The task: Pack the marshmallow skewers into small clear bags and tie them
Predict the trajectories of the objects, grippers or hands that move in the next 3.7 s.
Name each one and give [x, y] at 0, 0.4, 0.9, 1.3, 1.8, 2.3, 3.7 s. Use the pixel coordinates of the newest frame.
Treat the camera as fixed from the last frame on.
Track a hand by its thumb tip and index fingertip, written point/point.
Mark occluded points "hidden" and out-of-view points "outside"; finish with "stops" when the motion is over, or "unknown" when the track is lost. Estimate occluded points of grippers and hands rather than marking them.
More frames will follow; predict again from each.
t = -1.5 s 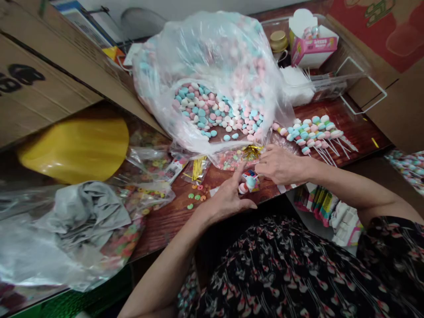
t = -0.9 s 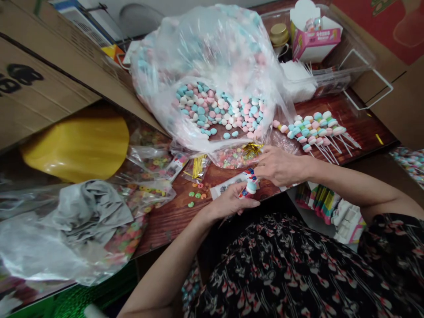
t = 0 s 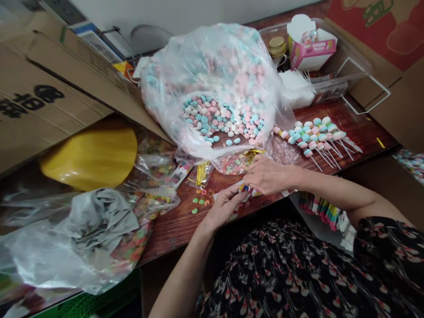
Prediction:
marshmallow skewer in a clear bag: [244, 192] [238, 198] [232, 213] [228, 229] [233, 216] [237, 204] [250, 199]
left hand: [251, 195]/[253, 192] [236, 186]/[241, 189] [242, 196]/[240, 204] [251, 222]/[245, 225] [240, 215]/[246, 213] [242, 195]/[244, 197] [255, 195]/[256, 203]
right hand: [249, 187]/[249, 187] [242, 186]/[242, 183] [242, 195]/[234, 194] [249, 214]/[251, 214] [248, 206]/[249, 211] [270, 179]/[271, 182] [256, 197]/[258, 197]

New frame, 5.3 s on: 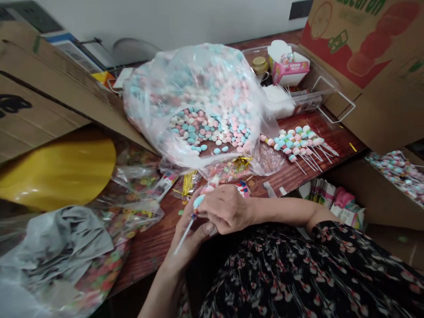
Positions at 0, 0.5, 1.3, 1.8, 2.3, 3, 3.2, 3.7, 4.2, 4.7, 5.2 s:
marshmallow skewer in a clear bag: [204, 196] [142, 300] hidden hidden hidden hidden hidden hidden hidden hidden hidden
pink and blue marshmallow skewer: [270, 141] [270, 141] [270, 141] [270, 141] [282, 148] [257, 186] [256, 184] [255, 188] [254, 191] [247, 195] [247, 196]
small clear bag with printed top: [225, 196] [225, 196] [225, 196] [225, 196] [227, 195] [229, 191] [229, 191] [230, 191] [233, 194] [231, 194] [235, 194]
left hand: [212, 218]/[199, 191] [159, 311]/[167, 296] [233, 213]/[237, 201] [231, 206]/[235, 201] [232, 200]/[232, 204] [227, 199]/[225, 204] [227, 199]/[225, 204] [228, 199]/[229, 200] [232, 204]/[233, 205] [233, 205]/[234, 205] [235, 206]/[235, 201]
right hand: [205, 216]/[204, 218] [210, 229]/[209, 226] [285, 150]/[284, 149] [281, 149]/[281, 147] [297, 160]/[298, 160] [279, 184]/[274, 187] [278, 183]/[272, 185] [279, 186]/[272, 189] [278, 188]/[270, 189] [270, 193]/[263, 195] unknown

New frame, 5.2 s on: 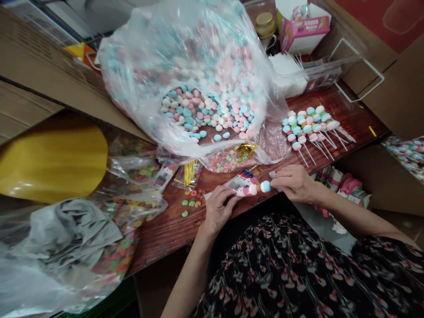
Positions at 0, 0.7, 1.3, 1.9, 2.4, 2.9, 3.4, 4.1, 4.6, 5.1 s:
pink and blue marshmallow skewer: [251, 189] [251, 190] [254, 193] [258, 196] [253, 199] [237, 231] [240, 206] [239, 193] [224, 222] [227, 218]
small clear bag with printed top: [237, 188] [242, 192] [249, 196] [252, 202] [252, 200] [237, 231] [239, 208] [239, 195] [224, 225] [226, 220]
left hand: [238, 197]/[238, 192] [246, 197]/[247, 190] [258, 201]/[254, 195] [267, 218]/[263, 206] [270, 215]/[268, 196] [266, 205]/[264, 198] [245, 189]/[249, 195] [234, 183]/[242, 185] [238, 201]/[239, 202] [242, 199]/[244, 199]

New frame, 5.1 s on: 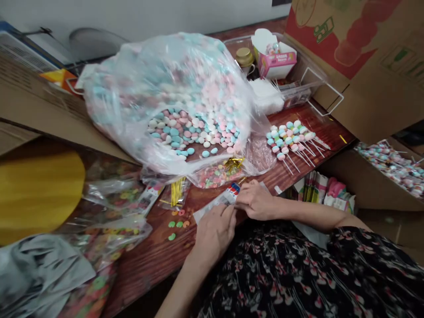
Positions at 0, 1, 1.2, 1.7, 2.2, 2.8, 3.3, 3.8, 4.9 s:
pink and blue marshmallow skewer: [218, 236] [221, 229] [216, 235] [224, 234] [222, 232] [223, 226] [230, 219] [227, 220] [230, 215]
small clear bag with printed top: [217, 239] [221, 231] [215, 239] [224, 238] [222, 235] [222, 229] [229, 223] [226, 223] [230, 215]
gold twist tie: [242, 181] [242, 181] [242, 181] [242, 181] [241, 182] [242, 178] [236, 197] [237, 196] [232, 202]
left hand: [232, 214]/[235, 215] [225, 220]/[227, 223] [218, 217]/[219, 217] [226, 217]/[227, 215] [224, 213]/[224, 213] [225, 208]/[227, 205] [231, 204]/[233, 202] [230, 203]/[231, 202] [234, 209]/[239, 212]
right hand: [237, 205]/[241, 207] [249, 184]/[251, 187] [248, 187]/[249, 189] [251, 183]/[251, 186] [248, 181]/[246, 182] [247, 175]/[245, 179] [240, 202]/[236, 204] [250, 200]/[246, 202] [237, 208]/[239, 208]

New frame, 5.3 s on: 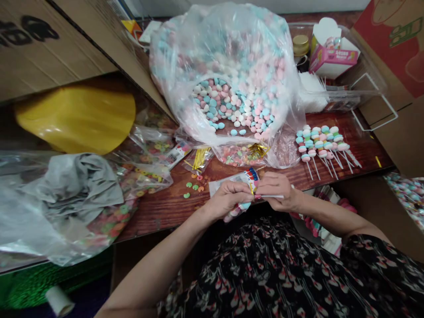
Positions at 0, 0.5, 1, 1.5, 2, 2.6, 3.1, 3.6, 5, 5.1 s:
pink and blue marshmallow skewer: [238, 208] [233, 221] [241, 182] [240, 169] [198, 224] hidden hidden hidden hidden hidden
small clear bag with printed top: [237, 210] [231, 222] [241, 182] [240, 169] [198, 224] hidden hidden hidden hidden hidden
white, blue and pink marshmallow skewer: [309, 145] [309, 145] [309, 145] [309, 145] [309, 145] [309, 145] [309, 145] [309, 145] [283, 176] [282, 177]
gold twist tie: [252, 189] hidden hidden hidden [213, 220] hidden hidden hidden hidden hidden
left hand: [255, 198]/[252, 203] [255, 223]/[255, 225] [245, 199]/[244, 200] [242, 175]/[240, 154] [203, 223]/[207, 216] [195, 233]/[197, 236] [238, 188]/[246, 182] [241, 186]/[243, 186] stops
right hand: [261, 196]/[256, 201] [258, 223]/[257, 221] [253, 188]/[252, 191] [248, 173]/[250, 179] [229, 202]/[235, 207] [272, 180]/[270, 184] [317, 166]/[313, 167] [319, 161]/[315, 162] [296, 183]/[301, 192] [294, 183]/[300, 194]

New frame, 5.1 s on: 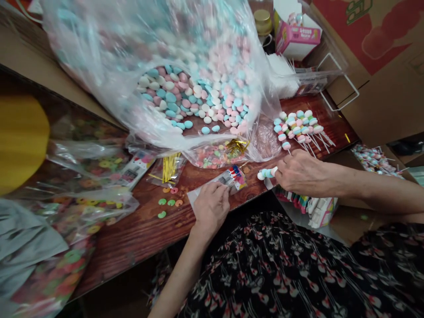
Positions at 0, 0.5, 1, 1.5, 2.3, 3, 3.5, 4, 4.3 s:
white, blue and pink marshmallow skewer: [268, 173] [274, 168] [267, 174] [270, 175] [268, 175] [267, 175] [272, 173] [263, 188] [272, 166]
left hand: [227, 189]/[228, 190] [238, 193]/[236, 178] [261, 181]/[261, 174] [262, 179]/[263, 176] [259, 179]/[263, 178] [261, 181]/[262, 178] [258, 182]/[254, 165] [255, 184]/[260, 179] [239, 195]/[237, 181]
right hand: [280, 177]/[288, 186] [301, 166]/[300, 169] [293, 169]/[291, 171] [293, 177]/[294, 180] unknown

